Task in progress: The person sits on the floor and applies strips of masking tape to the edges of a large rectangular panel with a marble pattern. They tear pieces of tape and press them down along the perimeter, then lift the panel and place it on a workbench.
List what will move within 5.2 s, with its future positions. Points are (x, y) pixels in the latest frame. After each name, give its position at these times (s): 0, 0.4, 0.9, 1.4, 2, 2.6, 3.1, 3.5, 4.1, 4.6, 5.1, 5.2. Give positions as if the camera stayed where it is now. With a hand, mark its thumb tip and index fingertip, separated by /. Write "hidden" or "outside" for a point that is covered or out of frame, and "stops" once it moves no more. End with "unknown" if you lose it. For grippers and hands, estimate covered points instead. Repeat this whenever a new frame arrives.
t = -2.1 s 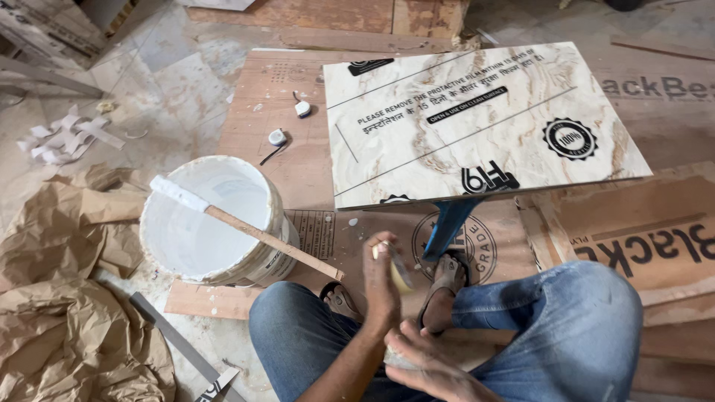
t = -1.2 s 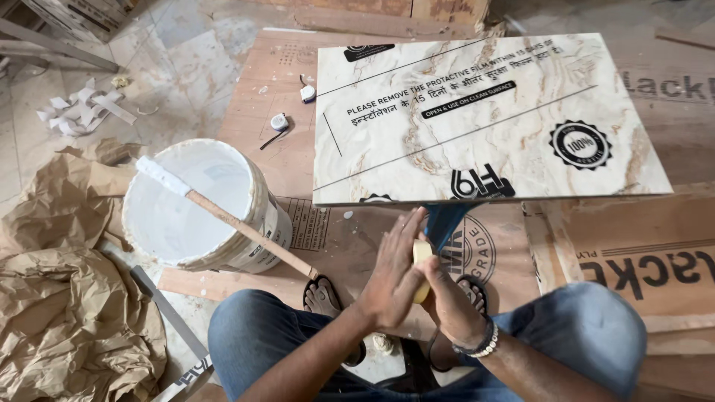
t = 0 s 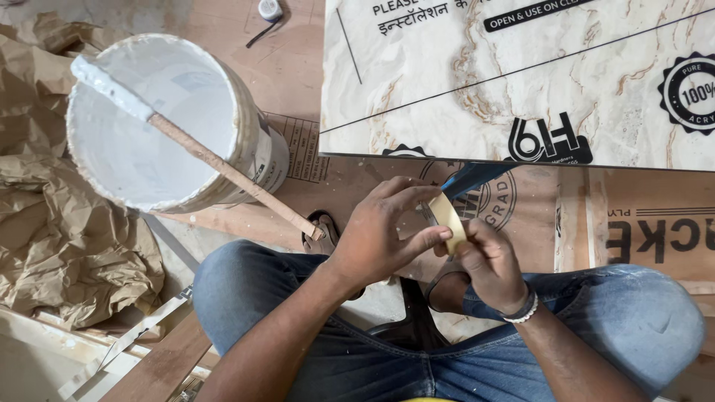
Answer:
marble-patterned panel: (542, 39) (542, 39) (542, 39) (542, 39) (542, 39) (542, 39) (542, 39) (538, 12) (515, 39) (575, 41) stops
roll of masking tape: (446, 222) (422, 214) (378, 210) (347, 185) (343, 171) (345, 179) (393, 191) (575, 212) (540, 218) (526, 274) (521, 254) (524, 241)
left hand: (447, 247)/(435, 190) (420, 228)/(414, 203) (380, 190)/(366, 173) (353, 158)/(341, 154) (364, 129)/(348, 105) (349, 158)/(357, 123) (342, 135)/(360, 107) (316, 101)/(303, 94) (281, 43)/(284, 50) (545, 286)/(551, 253) (598, 228)/(598, 215) (610, 215)/(613, 195)
right hand: (461, 242)/(446, 236) (423, 240)/(422, 226) (379, 218)/(381, 187) (346, 184)/(349, 156) (350, 158)/(336, 159) (352, 152)/(338, 155) (408, 167)/(397, 166) (628, 181)/(595, 184) (581, 197)/(565, 201) (539, 274)/(531, 242) (543, 246)/(537, 228) (557, 237)/(546, 222)

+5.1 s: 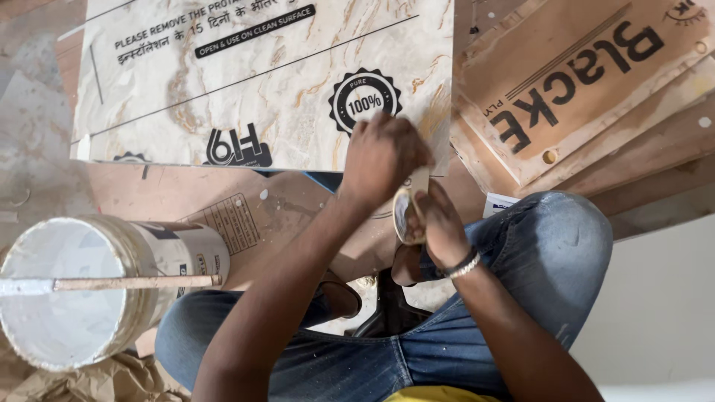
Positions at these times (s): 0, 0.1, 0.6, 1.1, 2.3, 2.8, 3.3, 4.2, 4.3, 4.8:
marble-patterned panel: (268, 56) (268, 56) (268, 56) (268, 56) (253, 84) (249, 84) (261, 98) stops
roll of masking tape: (408, 216) (399, 206) (410, 211) (417, 200) (406, 165) (469, 138) (458, 187) (406, 210) (406, 208) (413, 197)
left hand: (427, 165)/(419, 155) (429, 149)/(420, 131) (408, 174)/(429, 144) (424, 175)/(430, 137) (270, 243)/(280, 222) (261, 279)/(210, 241) (247, 276)/(198, 224) (408, 150)/(391, 139) (404, 150)/(387, 129) (399, 189)/(405, 147)
right hand: (419, 199)/(409, 185) (421, 185)/(409, 177) (423, 187)/(413, 190) (431, 169)/(419, 162) (402, 132)/(400, 137) (449, 127)/(456, 116) (447, 168)/(458, 146) (417, 187)/(409, 192) (416, 190)/(406, 189) (415, 172)/(406, 170)

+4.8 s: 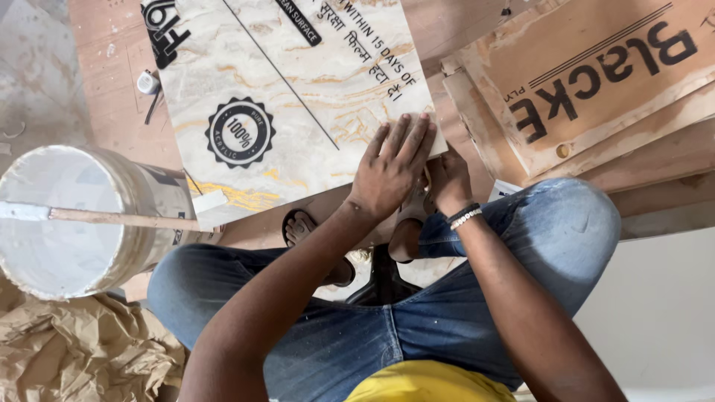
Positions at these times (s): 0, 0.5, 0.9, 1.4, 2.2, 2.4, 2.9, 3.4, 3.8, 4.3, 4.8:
marble-patterned panel: (285, 56) (285, 56) (285, 56) (285, 56) (285, 56) (285, 56) (257, 47) (286, 61) (296, 66) (286, 58) (284, 61)
roll of masking tape: (426, 179) (428, 196) (389, 248) (258, 295) (268, 256) (274, 253) (299, 244) (327, 234) (366, 155) (337, 193) (476, 184)
left hand: (416, 167)/(430, 124) (439, 150)/(440, 126) (425, 189)/(414, 143) (238, 255)/(232, 255) (243, 245)/(225, 213) (237, 241)/(226, 214) (195, 217)/(182, 179) (140, 190)/(83, 181) (220, 217)/(222, 211) (187, 136)/(137, 133) (487, 165)/(479, 161)
right hand: (431, 153)/(421, 150) (449, 155)/(438, 164) (385, 214)/(382, 183) (260, 275)/(247, 259) (265, 236)/(254, 228) (264, 239)/(261, 235) (420, 122)/(378, 119) (306, 210)/(311, 215) (378, 106)/(368, 123) (331, 184)/(323, 178) (473, 192)/(486, 134)

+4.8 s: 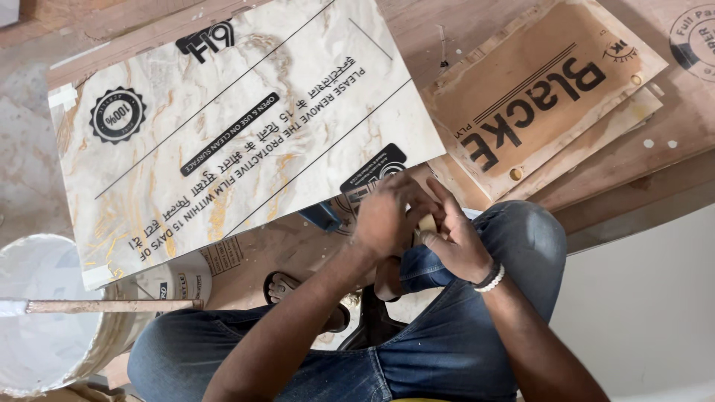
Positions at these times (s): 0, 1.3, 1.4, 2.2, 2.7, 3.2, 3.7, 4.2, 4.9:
marble-patterned panel: (240, 134) (240, 134) (240, 134) (238, 130) (250, 118) (248, 89) (246, 125) (181, 183) (181, 183)
roll of masking tape: (425, 227) (412, 190) (415, 187) (439, 164) (439, 194) (424, 169) (456, 136) (322, 276) (247, 327)
left hand: (430, 209)/(425, 205) (415, 182)/(421, 130) (417, 173)/(420, 129) (389, 98)/(365, 62) outside (380, 8)/outside (246, 245)/(235, 196) (232, 268)/(192, 244) (201, 298)/(195, 299)
right hand: (424, 234)/(428, 180) (422, 166)/(415, 160) (420, 165)/(413, 156) (430, 146)/(433, 134) (448, 163)/(462, 152) (437, 143)/(442, 126) (458, 104)/(469, 89) (327, 276)/(327, 263) (235, 309)/(239, 310)

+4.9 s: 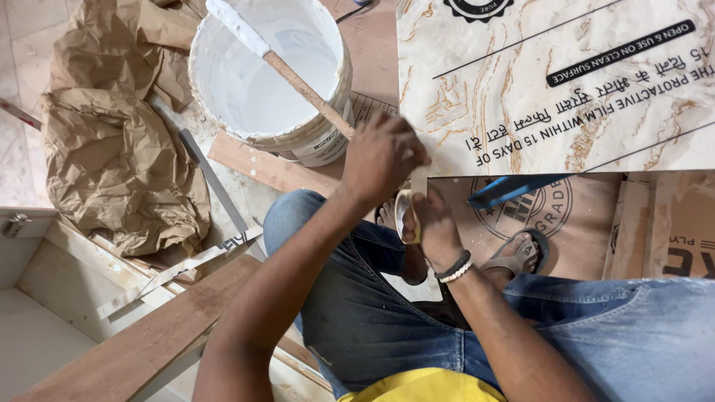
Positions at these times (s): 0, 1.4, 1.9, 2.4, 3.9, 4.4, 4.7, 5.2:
marble-patterned panel: (603, 56) (603, 56) (626, 47) (598, 48) (605, 43) (618, 24) (644, 43) (700, 14)
roll of masking tape: (408, 217) (396, 227) (508, 195) (501, 190) (638, 160) (605, 154) (644, 173) (569, 212)
wooden glue spreader stick: (299, 86) (299, 86) (299, 86) (298, 113) (220, 151) stops
left hand: (425, 164)/(415, 159) (421, 184)/(446, 155) (381, 174)/(396, 122) (324, 137)/(326, 141) (407, 93)/(403, 99) (398, 83)/(362, 75) (430, 118)/(400, 112) (437, 116)/(403, 86)
right hand: (416, 195)/(410, 197) (422, 190)/(420, 208) (572, 170)/(532, 176) (573, 172)/(527, 183) (690, 119)/(676, 114) (651, 113)/(645, 114) (695, 135)/(690, 132) (600, 183)/(590, 187)

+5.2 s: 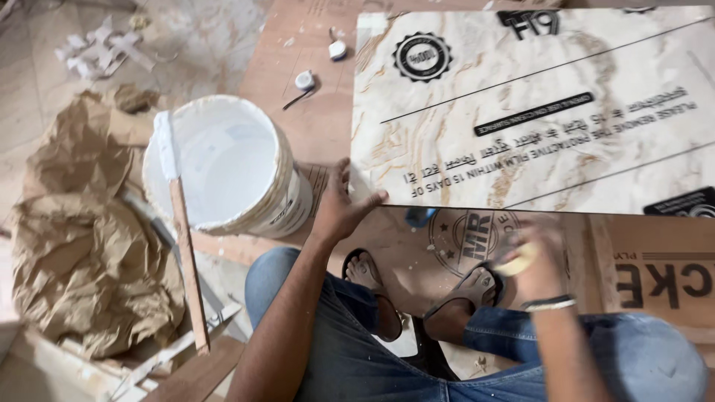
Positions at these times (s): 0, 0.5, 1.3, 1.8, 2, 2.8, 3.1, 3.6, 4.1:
marble-patterned panel: (536, 109) (552, 110) (537, 136) (537, 128) (595, 107) (570, 123) (550, 128) stops
roll of masking tape: (513, 258) (657, 186) (711, 34) outside outside (597, 259) (428, 260) (412, 249) (414, 272)
left hand: (378, 189)/(349, 166) (377, 154)/(356, 125) (410, 36)/(391, 31) (416, 90)/(400, 58) (387, 169)/(368, 133) (362, 203)/(371, 168) (355, 188)/(367, 154) (416, 274)/(414, 236) (411, 260)/(405, 248)
right hand: (532, 230)/(525, 234) (627, 188)/(637, 165) (692, 32)/(694, 25) outside/(706, 105) (702, 228)/(708, 207) (586, 269)/(606, 239) (422, 273)/(437, 229) (409, 275)/(424, 225) (413, 282)/(425, 236)

